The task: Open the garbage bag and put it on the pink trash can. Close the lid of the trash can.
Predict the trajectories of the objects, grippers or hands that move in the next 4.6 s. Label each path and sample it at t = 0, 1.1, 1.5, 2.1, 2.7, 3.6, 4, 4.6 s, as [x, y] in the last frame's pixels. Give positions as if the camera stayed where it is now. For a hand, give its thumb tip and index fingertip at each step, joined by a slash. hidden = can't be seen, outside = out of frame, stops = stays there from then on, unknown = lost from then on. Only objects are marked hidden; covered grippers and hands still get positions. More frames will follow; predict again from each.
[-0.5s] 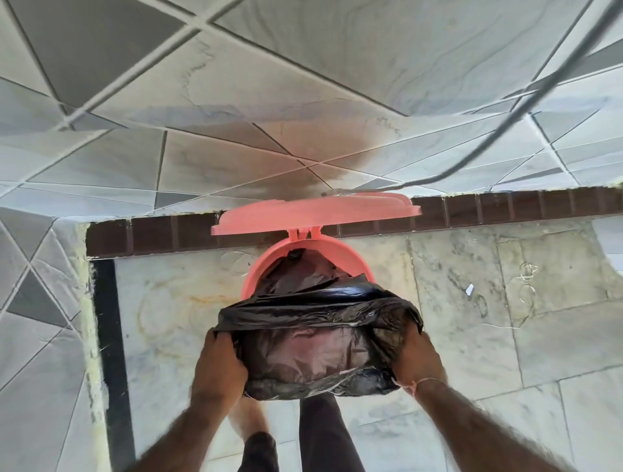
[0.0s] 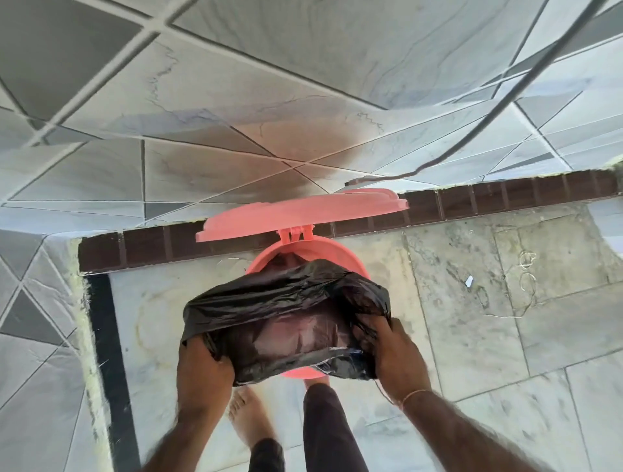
black garbage bag: [289, 323] [307, 309] [306, 301] [305, 305] [306, 313] [321, 330] stops
pink trash can lid: [302, 213] [302, 213] [302, 213] [302, 213] [302, 213] [309, 219] [314, 297] [308, 310]
left hand: [216, 362]/[212, 325] [253, 267]/[244, 288] [269, 233]/[266, 237] [244, 253]/[250, 280] [231, 319]/[236, 326] [191, 197]/[217, 213] [238, 304]/[234, 309] [281, 369]/[280, 324]
right hand: [375, 344]/[367, 318] [365, 253]/[366, 268] [354, 239]/[352, 247] [372, 271]/[368, 289] [389, 289]/[367, 307] [444, 202]/[422, 206] [414, 265]/[408, 271] [350, 356]/[351, 314]

